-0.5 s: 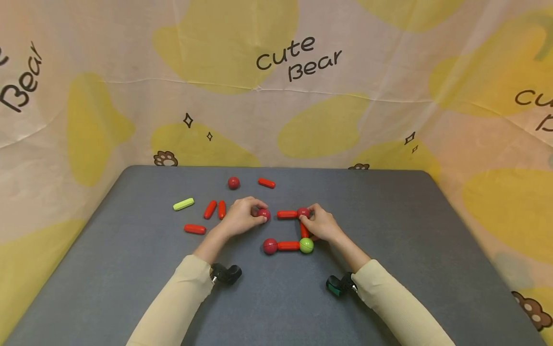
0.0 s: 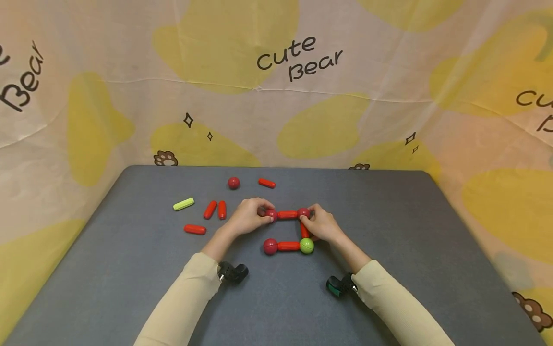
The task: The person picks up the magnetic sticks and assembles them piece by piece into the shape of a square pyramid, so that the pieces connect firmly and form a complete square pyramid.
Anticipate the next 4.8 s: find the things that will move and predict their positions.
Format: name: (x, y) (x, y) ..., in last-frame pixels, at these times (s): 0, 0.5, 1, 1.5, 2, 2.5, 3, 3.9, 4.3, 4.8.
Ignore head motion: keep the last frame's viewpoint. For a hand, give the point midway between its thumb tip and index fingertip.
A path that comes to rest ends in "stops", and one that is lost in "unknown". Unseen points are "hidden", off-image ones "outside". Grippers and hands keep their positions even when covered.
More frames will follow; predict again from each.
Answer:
red magnetic stick: (195, 230) (195, 230) (195, 230) (195, 230) (195, 230) (195, 230) (196, 229) (211, 223) (229, 222) (248, 222)
left hand: (270, 214) (270, 214) (268, 214) (249, 212) (211, 214) (196, 225) (194, 231) (211, 226) (228, 225) (247, 224)

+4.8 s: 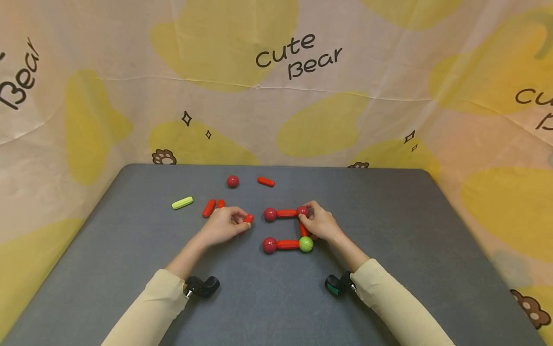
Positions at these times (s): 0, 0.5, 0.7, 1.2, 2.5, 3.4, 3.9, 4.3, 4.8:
red magnetic stick: (247, 221) (259, 226) (263, 225) (265, 226) (270, 228) stops
left hand: (246, 223) (258, 225) (261, 225) (263, 223) (266, 224) (210, 193) (181, 190) (179, 196) (179, 200)

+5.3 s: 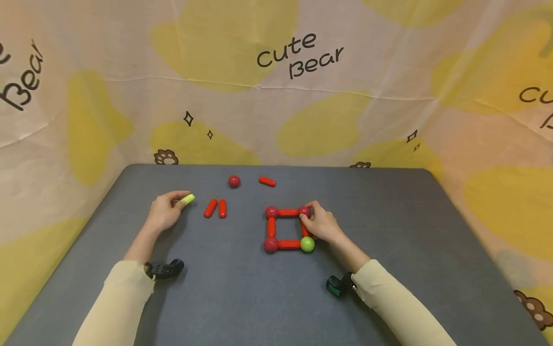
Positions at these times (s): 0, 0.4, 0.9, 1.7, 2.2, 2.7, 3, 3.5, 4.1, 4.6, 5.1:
red magnetic ball: (271, 212) (271, 212) (271, 212) (271, 212) (271, 212) (271, 212) (271, 212) (271, 212) (272, 212) (264, 217) (260, 226)
light green magnetic stick: (187, 200) (192, 198) (214, 203) (252, 219) (269, 231) (271, 234) (272, 235) (272, 235) (272, 235) (277, 238) (287, 241)
left hand: (182, 197) (189, 196) (212, 202) (251, 222) (269, 235) (272, 238) (267, 235) (262, 214) (270, 210) (262, 216) (258, 227)
right hand: (300, 213) (300, 213) (300, 213) (300, 213) (300, 213) (300, 214) (302, 211) (304, 224) (301, 233) (301, 228) (301, 221)

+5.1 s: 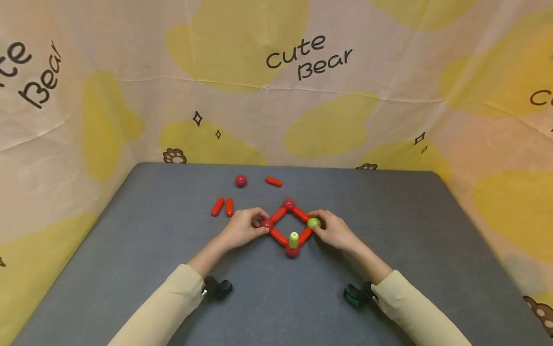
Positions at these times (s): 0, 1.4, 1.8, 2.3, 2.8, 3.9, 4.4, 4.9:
red magnetic stick: (230, 208) (230, 208) (230, 204) (234, 206) (242, 211) (252, 207) (260, 212) (267, 221)
left hand: (265, 226) (235, 203) (230, 203) (234, 204) (239, 211) (250, 208) (259, 216) (266, 224)

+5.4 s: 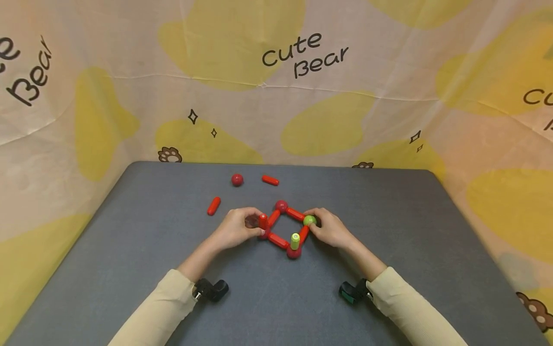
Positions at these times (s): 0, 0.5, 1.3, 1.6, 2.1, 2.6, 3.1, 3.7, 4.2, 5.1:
red magnetic ball: (264, 234) (265, 236) (274, 244) (273, 245) (273, 245) (274, 245) (285, 250) (291, 252) stops
red magnetic stick: (278, 241) (282, 240) (292, 241) (292, 241) (292, 241) (292, 241) (300, 238) stops
light green magnetic stick: (295, 241) (300, 237) (311, 229) (311, 229) (311, 229) (311, 229) (315, 219) stops
red magnetic stick: (263, 222) (263, 225) (273, 233) (273, 233) (273, 233) (274, 233) (286, 239) (292, 242) stops
left hand: (262, 226) (261, 234) (268, 241) (262, 229) (263, 209) (267, 211) (262, 221) (261, 230) (247, 212) (213, 199)
right hand: (303, 220) (303, 212) (297, 205) (305, 207) (309, 230) (302, 230) (305, 224) stops

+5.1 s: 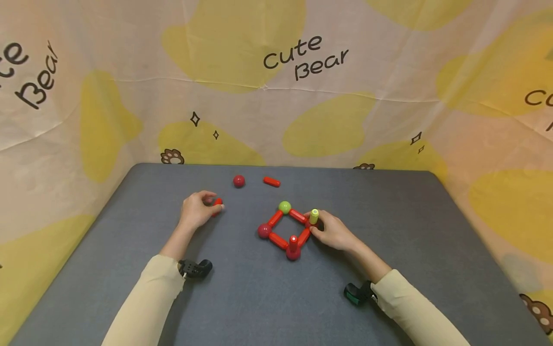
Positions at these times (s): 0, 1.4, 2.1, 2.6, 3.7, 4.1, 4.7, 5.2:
red magnetic ball: (293, 254) (293, 254) (293, 254) (293, 254) (299, 252) (306, 245) (311, 242) (311, 242)
red magnetic stick: (303, 237) (303, 237) (303, 237) (303, 237) (305, 231) (304, 224) stops
light green magnetic stick: (314, 217) (314, 217) (314, 217) (314, 217) (311, 210) (306, 204) stops
red magnetic stick: (293, 243) (293, 243) (293, 243) (293, 243) (299, 240) (308, 235) (312, 232) (312, 232)
red magnetic stick: (217, 203) (234, 199) (258, 214) (264, 220) (265, 226) (269, 232) (274, 234) (274, 234)
left hand: (215, 200) (233, 200) (257, 216) (263, 222) (263, 236) (268, 242) (266, 233) (265, 210)
right hand: (304, 222) (305, 222) (305, 222) (305, 222) (305, 219) (300, 211) (305, 210) (312, 228)

